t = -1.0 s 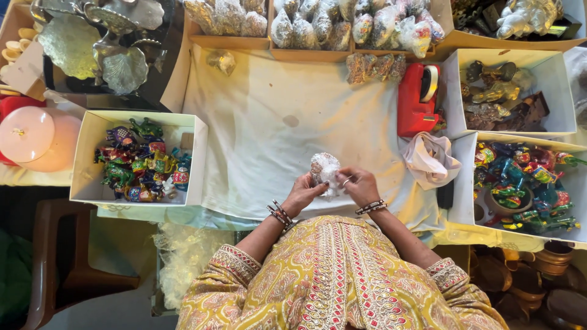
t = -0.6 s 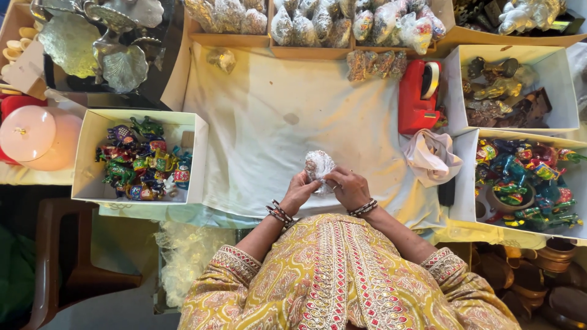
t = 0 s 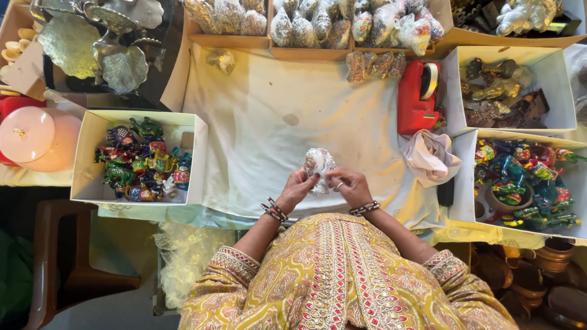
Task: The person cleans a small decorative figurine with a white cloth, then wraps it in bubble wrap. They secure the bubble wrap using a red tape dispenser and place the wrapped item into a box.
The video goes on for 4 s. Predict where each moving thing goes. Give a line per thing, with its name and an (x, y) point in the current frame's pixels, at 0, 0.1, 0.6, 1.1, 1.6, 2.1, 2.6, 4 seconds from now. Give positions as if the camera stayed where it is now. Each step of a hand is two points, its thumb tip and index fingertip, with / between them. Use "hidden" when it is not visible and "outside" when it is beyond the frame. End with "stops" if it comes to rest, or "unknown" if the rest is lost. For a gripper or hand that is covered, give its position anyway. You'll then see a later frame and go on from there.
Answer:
bubble-wrapped figurine: (319, 169) (320, 168) (322, 168) (336, 162) (330, 165) stops
left hand: (318, 175)/(321, 174) (319, 174)/(321, 174) (318, 175)/(317, 175) (330, 170)/(326, 162) (324, 170)/(322, 170) stops
right hand: (330, 183)/(323, 175) (335, 173)/(335, 164) (331, 170)/(342, 154) (337, 167)/(337, 161) (358, 159)/(355, 160) (440, 105)/(443, 110) (430, 106)/(431, 105) (331, 161)/(332, 164)

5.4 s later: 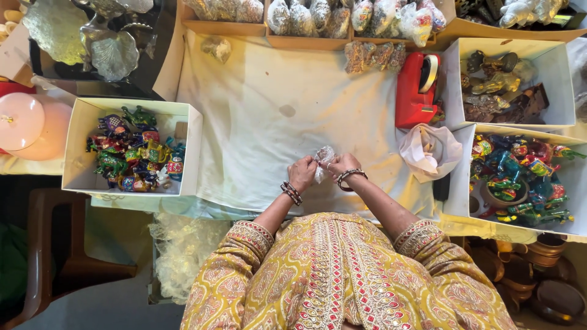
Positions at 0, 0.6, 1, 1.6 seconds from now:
right hand: (320, 164)/(329, 171) (325, 172)/(333, 175) (328, 176)/(335, 172) (338, 180)/(339, 163)

